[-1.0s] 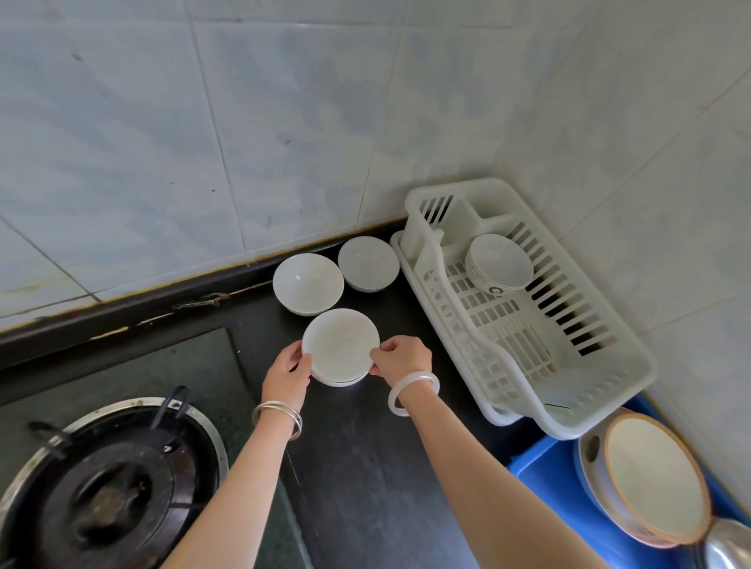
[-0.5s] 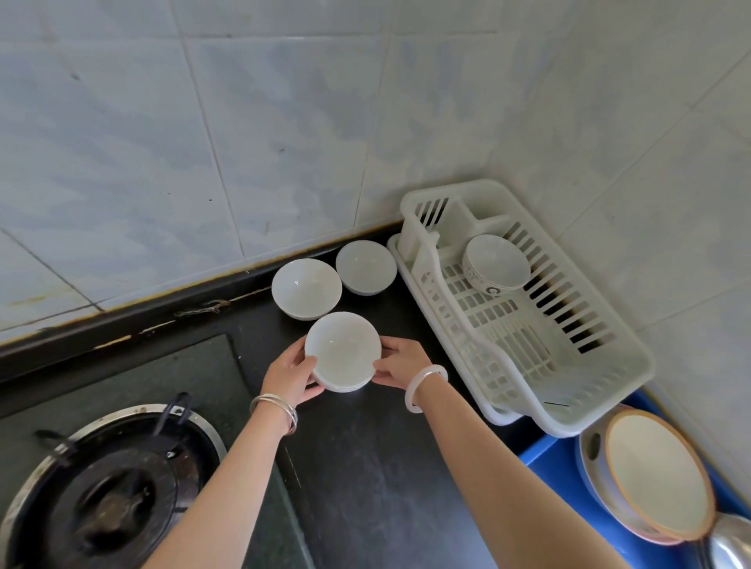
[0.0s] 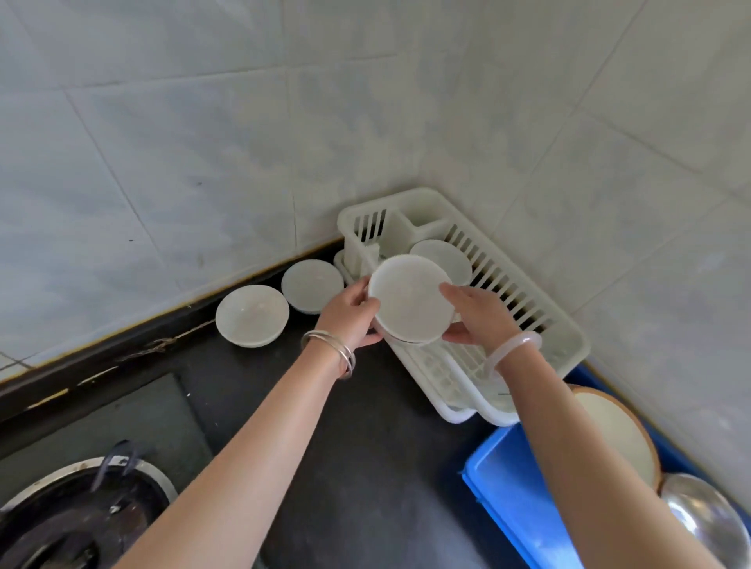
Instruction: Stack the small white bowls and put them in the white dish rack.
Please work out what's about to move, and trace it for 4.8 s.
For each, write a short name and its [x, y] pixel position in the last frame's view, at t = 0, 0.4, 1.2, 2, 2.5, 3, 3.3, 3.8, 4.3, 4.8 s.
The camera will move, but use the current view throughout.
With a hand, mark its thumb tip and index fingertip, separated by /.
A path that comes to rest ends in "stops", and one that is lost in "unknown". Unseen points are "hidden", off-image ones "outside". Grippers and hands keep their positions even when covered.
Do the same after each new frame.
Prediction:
stack of small white bowls: [411, 299] [495, 318] [498, 330] stops
small white bowl: [252, 316] [252, 316] [252, 316] [252, 316] [254, 314] [255, 316] [252, 320] [258, 328] [261, 326] [338, 279]
small white bowl: [312, 286] [312, 286] [312, 286] [312, 286] [312, 286] [316, 281] [274, 280] [253, 309] [258, 312] [337, 265]
left hand: [377, 301]/[381, 272] [467, 320]/[477, 299] [479, 333]/[478, 317] [383, 315]/[381, 296] [249, 339]/[219, 316] [246, 338]/[219, 318] [224, 327]/[223, 322] [225, 324]/[224, 322] [234, 328]/[226, 313] [307, 278]/[302, 252]
right hand: [440, 283]/[437, 289] [520, 293]/[517, 308] [524, 311]/[524, 326] [436, 303]/[423, 305] [328, 301]/[339, 303] [329, 306]/[328, 300] [299, 296]/[296, 293] [283, 312]/[282, 317] [273, 308]/[283, 301] [375, 252]/[367, 259]

